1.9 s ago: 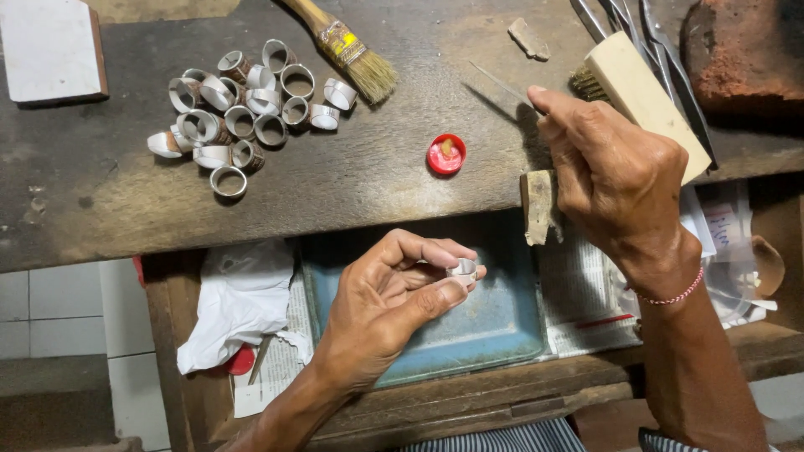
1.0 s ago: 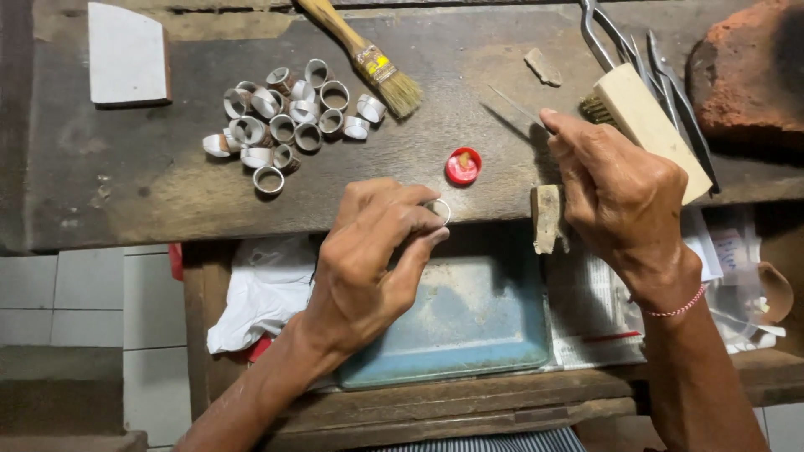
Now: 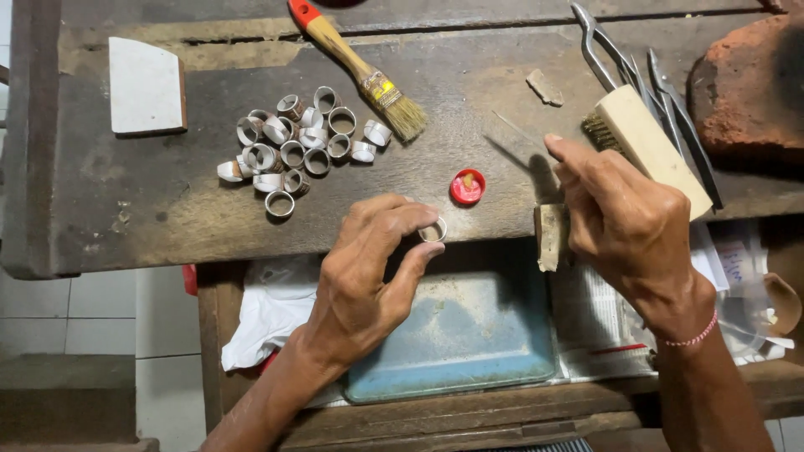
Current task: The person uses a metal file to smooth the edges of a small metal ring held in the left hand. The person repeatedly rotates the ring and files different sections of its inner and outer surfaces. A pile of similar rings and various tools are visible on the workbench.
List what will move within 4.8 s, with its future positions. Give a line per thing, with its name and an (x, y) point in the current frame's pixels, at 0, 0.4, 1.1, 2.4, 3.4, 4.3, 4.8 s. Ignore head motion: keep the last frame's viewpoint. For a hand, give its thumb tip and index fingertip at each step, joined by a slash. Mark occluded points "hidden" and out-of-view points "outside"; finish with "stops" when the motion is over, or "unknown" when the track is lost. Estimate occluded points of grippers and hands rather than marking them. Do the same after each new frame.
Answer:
thin metal file: (528, 136) (507, 244) (453, 252) (457, 251) (454, 240) (451, 234) (454, 249)
left hand: (438, 245)/(432, 222) (436, 237)/(434, 207) (441, 230)/(432, 205) (442, 225)/(430, 213) (437, 227)/(429, 213) (434, 229)/(427, 215) (422, 227)/(422, 220)
right hand: (567, 172)/(556, 141) (537, 277)/(533, 243) (487, 299)/(469, 263) (501, 290)/(474, 257) (496, 287)/(472, 251) (494, 279)/(467, 245) (492, 293)/(467, 258)

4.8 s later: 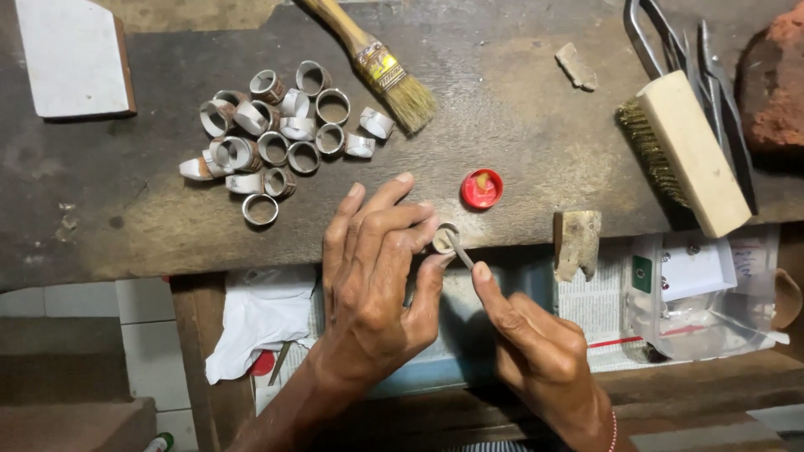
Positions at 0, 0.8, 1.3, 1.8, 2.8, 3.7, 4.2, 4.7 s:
small silver ring: (446, 239) (447, 239) (449, 243) (451, 239) (452, 245) (492, 298) stops
thin metal file: (464, 256) (461, 259) (459, 255) (454, 235) (492, 220) (512, 285) (523, 276) (513, 272)
left hand: (434, 245)/(434, 237) (435, 245)/(436, 239) (433, 246)/(438, 242) (432, 249)/(437, 245) (438, 256)/(441, 244) (494, 330)/(491, 278) (496, 334)/(491, 287) (493, 335)/(495, 287)
right hand: (503, 304)/(479, 270) (503, 310)/(476, 275) (500, 306)/(475, 270) (500, 302)/(472, 264) (526, 284)/(513, 244) (514, 314)/(517, 290) (522, 305)/(523, 278) (524, 303)/(522, 278)

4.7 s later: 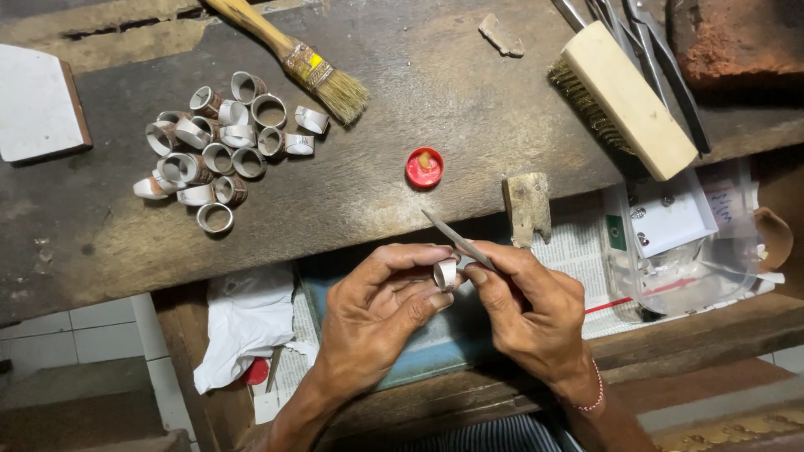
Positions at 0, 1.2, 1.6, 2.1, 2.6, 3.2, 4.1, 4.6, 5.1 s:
small silver ring: (446, 274) (427, 274) (404, 267) (352, 213) (336, 206) stops
thin metal file: (462, 242) (450, 241) (431, 213) (420, 209) (427, 212) (415, 231) (412, 231) (411, 221) (395, 211)
left hand: (446, 305)/(441, 258) (437, 298)/(421, 242) (414, 284)/(400, 245) (343, 229)/(356, 181) (356, 224)/(343, 163) (349, 221)/(333, 156) (359, 226)/(324, 157) (358, 223)/(323, 162) (357, 220)/(327, 167)
right hand: (478, 271)/(472, 248) (468, 268)/(466, 247) (477, 266)/(463, 231) (476, 260)/(442, 232) (477, 262)/(446, 232) (489, 284)/(442, 250) (489, 266)/(431, 245) (494, 254)/(429, 235) (470, 234)/(409, 223)

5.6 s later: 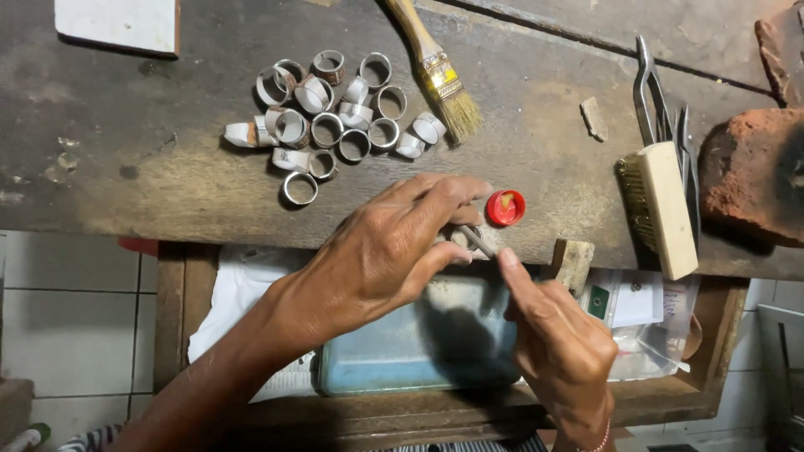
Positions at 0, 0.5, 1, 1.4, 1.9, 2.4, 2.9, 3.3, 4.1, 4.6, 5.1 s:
thin metal file: (484, 246) (517, 262) (481, 264) (487, 260) (525, 257) (511, 263) (465, 316) (455, 326) (600, 203) (587, 236) (498, 248)
red bottle cap: (505, 207) (505, 207) (505, 207) (505, 207) (505, 207) (505, 207) (482, 331) (476, 344) (608, 204) stops
left hand: (466, 253)/(488, 195) (460, 255)/(498, 183) (460, 250)/(491, 195) (452, 250)/(478, 197) (481, 253)/(490, 176) (488, 256)/(493, 180) (486, 259)/(493, 192) (483, 265)/(494, 196) (467, 264)/(487, 207) (471, 257)/(492, 214) (467, 258)/(492, 226)
right hand: (543, 289)/(507, 262) (546, 324)/(534, 290) (543, 320)/(503, 285) (546, 307)/(509, 281) (558, 316)/(548, 282) (523, 311)/(536, 282) (474, 344)/(486, 316) (467, 357)/(483, 344) (598, 220)/(625, 204) (611, 285)/(610, 259) (532, 313)/(520, 283)

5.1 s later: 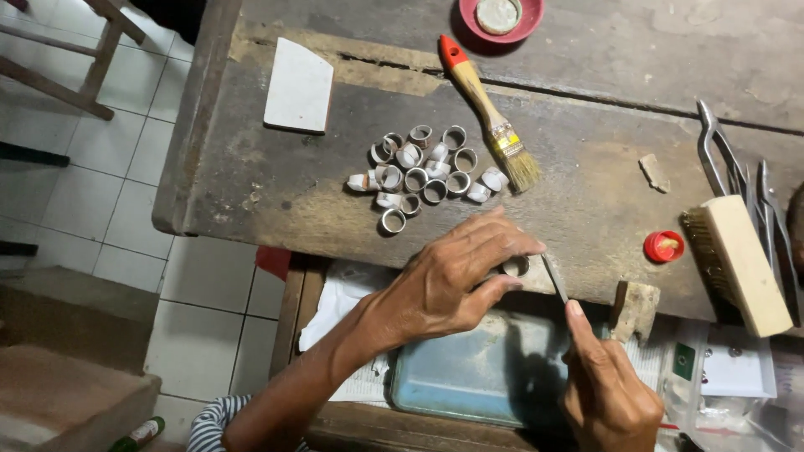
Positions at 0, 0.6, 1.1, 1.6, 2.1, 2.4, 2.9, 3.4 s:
thin metal file: (557, 280) (557, 285) (551, 292) (531, 284) (534, 285) (532, 269) (529, 265) (533, 271)
left hand: (522, 279)/(541, 250) (520, 279)/(547, 245) (522, 278)/(546, 235) (522, 275)/(535, 228) (522, 275)/(539, 226) stops
right hand: (591, 346)/(576, 311) (597, 356)/(578, 312) (589, 358)/(575, 318) (592, 345)/(550, 305) (595, 337)/(551, 301) (593, 318)/(550, 285) (589, 314)/(544, 281) (596, 318)/(551, 288)

